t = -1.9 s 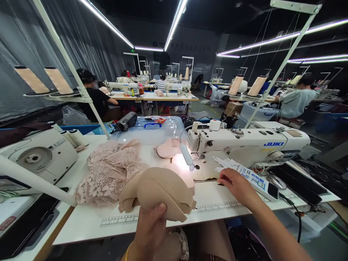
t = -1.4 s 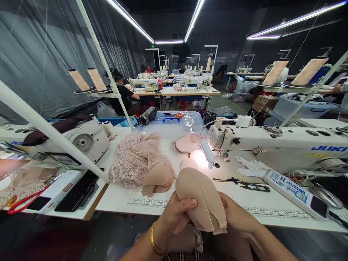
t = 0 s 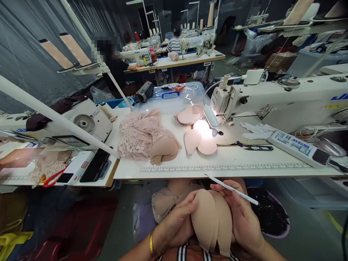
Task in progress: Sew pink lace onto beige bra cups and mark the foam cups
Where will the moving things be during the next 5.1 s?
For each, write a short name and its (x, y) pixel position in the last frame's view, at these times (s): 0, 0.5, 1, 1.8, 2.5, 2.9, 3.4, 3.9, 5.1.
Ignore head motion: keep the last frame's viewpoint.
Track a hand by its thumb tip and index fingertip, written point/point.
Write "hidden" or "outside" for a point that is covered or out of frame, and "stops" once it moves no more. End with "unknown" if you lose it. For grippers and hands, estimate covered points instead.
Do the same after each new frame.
stack of beige foam cups: (212, 220) (214, 215) (207, 213) (213, 217) (217, 213) (214, 209) (201, 199) stops
white marking pen: (232, 189) (234, 187) (240, 194) (233, 193) (235, 188) (235, 188) (252, 179) (240, 174) (244, 182)
left hand: (200, 200)/(208, 192) (201, 197)/(209, 186) (195, 194)/(203, 184) (200, 194)/(211, 191) (203, 198)/(206, 189) (199, 196)/(209, 186) (189, 202)/(194, 177) (191, 204)/(194, 179) (192, 206)/(194, 180)
right hand: (233, 186)/(224, 183) (234, 187)/(225, 181) (230, 193)/(226, 184) (235, 189)/(224, 183) (240, 188)/(232, 180) (236, 188)/(229, 178) (245, 174)/(237, 177) (237, 168)/(236, 187) (234, 179)/(227, 191)

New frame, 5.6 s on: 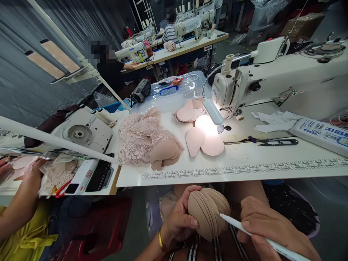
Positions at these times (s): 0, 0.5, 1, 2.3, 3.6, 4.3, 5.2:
stack of beige foam cups: (208, 212) (209, 213) (210, 213) (209, 211) (209, 210) (213, 216) (196, 194)
white marking pen: (262, 239) (255, 195) (254, 198) (254, 198) (252, 199) (242, 200) (261, 182)
left hand: (197, 228)/(198, 190) (198, 228)/(199, 190) (199, 229)/(200, 190) (200, 226)/(200, 190) (203, 226)/(202, 189) (211, 239)/(204, 182) (179, 196)/(192, 173)
right hand: (251, 230)/(241, 233) (243, 189)/(238, 205) (243, 193)/(237, 213) (241, 194)/(236, 207) (238, 196)/(231, 206) (226, 208)/(217, 184) (244, 175)/(237, 174)

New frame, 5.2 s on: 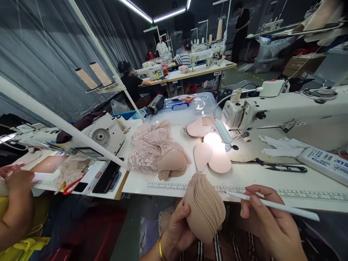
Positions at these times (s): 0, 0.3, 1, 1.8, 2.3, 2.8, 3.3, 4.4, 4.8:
white marking pen: (270, 204) (254, 193) (271, 220) (252, 227) (253, 227) (270, 207) (258, 200) (261, 208) (255, 208)
left hand: (188, 207)/(200, 186) (189, 213)/(197, 185) (191, 213)/(200, 187) (191, 208)/(203, 188) (192, 209)/(207, 193) (193, 208)/(203, 187) (194, 210)/(205, 189) stops
right hand: (253, 194)/(245, 193) (244, 185)/(241, 198) (243, 208)/(238, 203) (236, 216)/(234, 206) (236, 216)/(234, 204) (249, 200)/(245, 207) (242, 192)/(240, 208) (242, 203)/(244, 223) (237, 202)/(237, 218)

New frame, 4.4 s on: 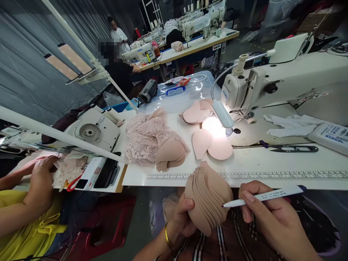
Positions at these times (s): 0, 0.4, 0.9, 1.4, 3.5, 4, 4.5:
stack of beige foam cups: (208, 199) (209, 199) (209, 198) (210, 197) (160, 104) stops
stack of beige foam cups: (171, 154) (171, 154) (171, 154) (171, 154) (171, 154) (173, 157) (162, 149)
white marking pen: (264, 196) (258, 199) (254, 198) (258, 199) hidden hidden hidden
left hand: (193, 202)/(204, 176) (194, 202)/(204, 177) (194, 203)/(204, 176) (195, 202)/(207, 179) (164, 94)/(160, 92) (170, 170)/(170, 147) (159, 156)/(160, 142)
right hand: (243, 192)/(245, 212) (238, 193)/(237, 208) (234, 191)/(235, 208) (235, 196)/(238, 215) unknown

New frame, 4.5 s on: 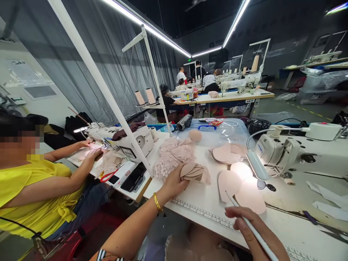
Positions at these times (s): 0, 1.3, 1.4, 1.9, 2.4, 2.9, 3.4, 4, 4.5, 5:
stack of beige foam cups: (192, 173) outside outside (236, 253) (234, 243) outside (239, 252) stops
left hand: (189, 178)/(192, 165) (233, 255)/(245, 243) (232, 249)/(244, 239) (217, 221)/(231, 222) (215, 216)/(220, 206) (227, 222)/(256, 240) (216, 227)/(229, 227) (219, 228)/(233, 233) (220, 228)/(237, 235) (218, 228)/(233, 231)

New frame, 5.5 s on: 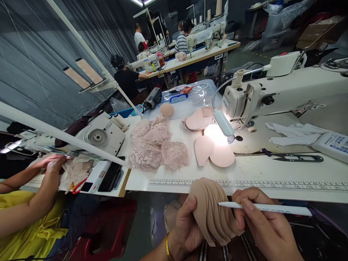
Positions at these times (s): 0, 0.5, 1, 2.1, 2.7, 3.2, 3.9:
stack of beige foam cups: (213, 211) (212, 210) (210, 210) (209, 209) (218, 196) (201, 194) (199, 198)
white marking pen: (265, 208) (265, 209) (264, 213) (265, 216) (259, 197) (245, 207) (253, 182)
left hand: (195, 197)/(222, 195) (196, 197)/(218, 195) (197, 198)/(214, 190) (199, 202)/(205, 183) (188, 213)/(187, 167) (183, 189)/(202, 184) (185, 198)/(199, 184)
right hand: (246, 196)/(240, 210) (246, 200)/(239, 210) (245, 202)/(237, 213) (245, 205)/(235, 204) (222, 200)/(228, 179) (228, 198)/(227, 184) (240, 176)/(236, 196)

